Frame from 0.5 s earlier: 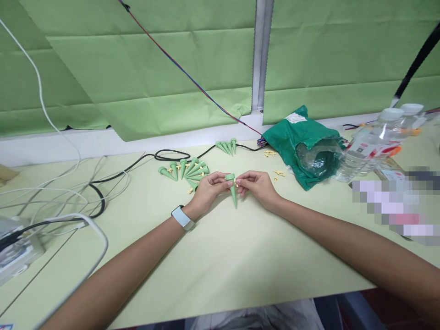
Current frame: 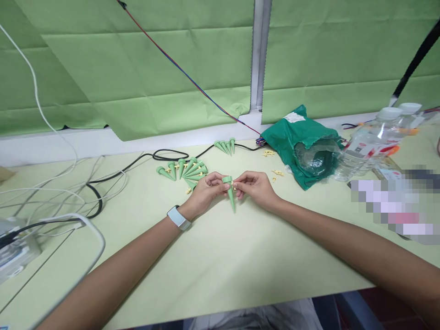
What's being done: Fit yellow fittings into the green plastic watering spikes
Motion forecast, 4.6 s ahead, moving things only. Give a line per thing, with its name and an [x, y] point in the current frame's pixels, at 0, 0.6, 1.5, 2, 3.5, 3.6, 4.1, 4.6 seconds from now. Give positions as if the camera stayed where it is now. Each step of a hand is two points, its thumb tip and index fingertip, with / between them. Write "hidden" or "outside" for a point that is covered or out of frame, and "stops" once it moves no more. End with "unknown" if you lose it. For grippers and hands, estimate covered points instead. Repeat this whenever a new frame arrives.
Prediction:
small yellow fitting: hidden hidden [261, 175] [244, 185] [239, 187] stops
left hand: [230, 186]/[227, 181] [230, 186]/[227, 181] [228, 181]/[226, 182] [233, 185]/[225, 184] [234, 189]/[232, 186] [235, 189]/[233, 187] [239, 192]/[233, 183] [239, 192]/[233, 183]
right hand: [233, 184]/[234, 186] [232, 185]/[235, 186] [264, 176]/[264, 176] [247, 187]/[245, 187] [241, 190]/[241, 188] stops

